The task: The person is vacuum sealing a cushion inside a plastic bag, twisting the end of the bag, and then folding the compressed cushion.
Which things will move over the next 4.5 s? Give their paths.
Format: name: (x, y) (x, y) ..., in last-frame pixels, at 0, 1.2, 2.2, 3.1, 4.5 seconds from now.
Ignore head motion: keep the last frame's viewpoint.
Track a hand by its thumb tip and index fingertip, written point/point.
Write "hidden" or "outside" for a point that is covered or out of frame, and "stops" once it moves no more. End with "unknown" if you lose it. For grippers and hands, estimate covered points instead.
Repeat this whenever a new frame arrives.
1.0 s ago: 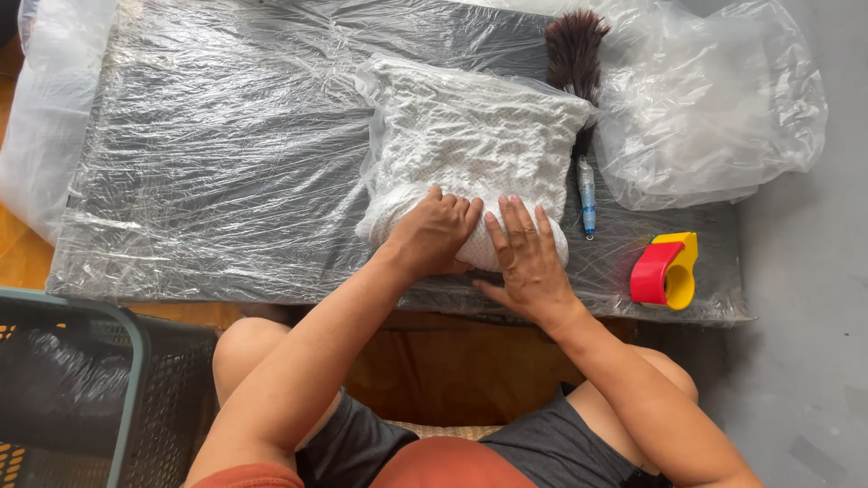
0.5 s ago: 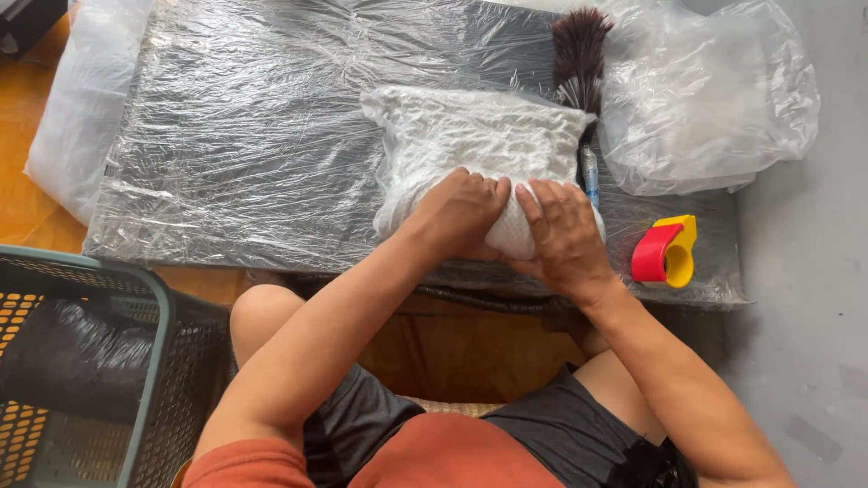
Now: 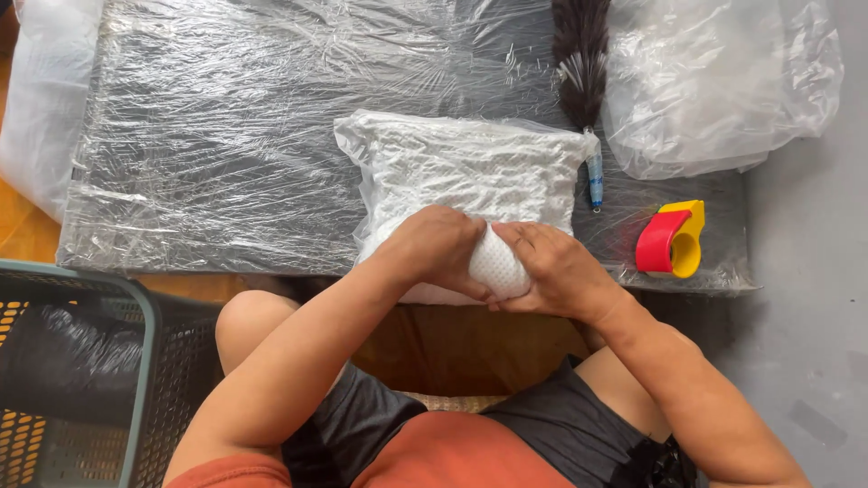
white cushion in clear plastic bag: (468, 206) (470, 181) (473, 164) stops
left hand: (487, 300)/(467, 239) (515, 214)/(473, 176) (511, 129)/(485, 122) (492, 98)/(476, 121) (485, 110)/(470, 118)
right hand: (493, 299)/(492, 222) (497, 248)/(486, 160) (489, 157)/(490, 142) (495, 92)/(487, 119) (494, 115)/(499, 135)

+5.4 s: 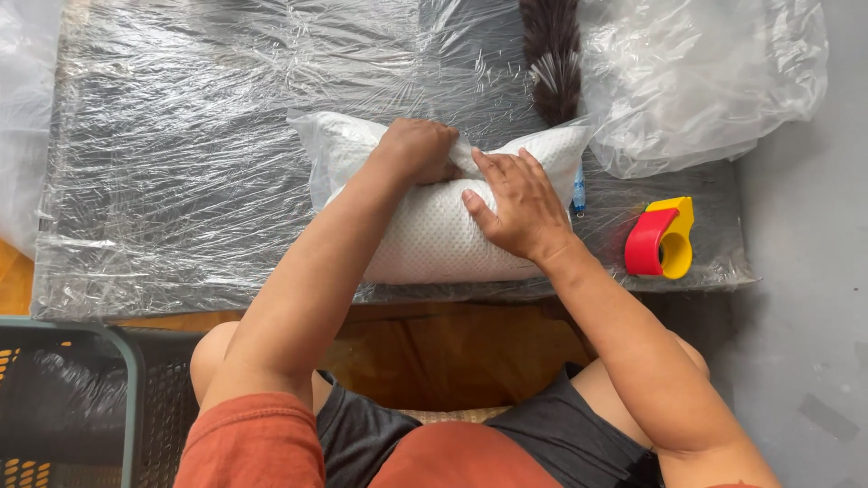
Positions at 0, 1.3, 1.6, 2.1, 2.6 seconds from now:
white cushion in clear plastic bag: (448, 203) (447, 242) (448, 250) (452, 203) (447, 215)
left hand: (459, 174)/(447, 151) (467, 299)/(451, 204) (471, 321)/(453, 217) (462, 278)/(462, 185) (462, 276)/(462, 204)
right hand: (463, 198)/(472, 155) (451, 294)/(482, 213) (473, 326)/(482, 227) (472, 273)/(483, 202) (463, 277)/(480, 215)

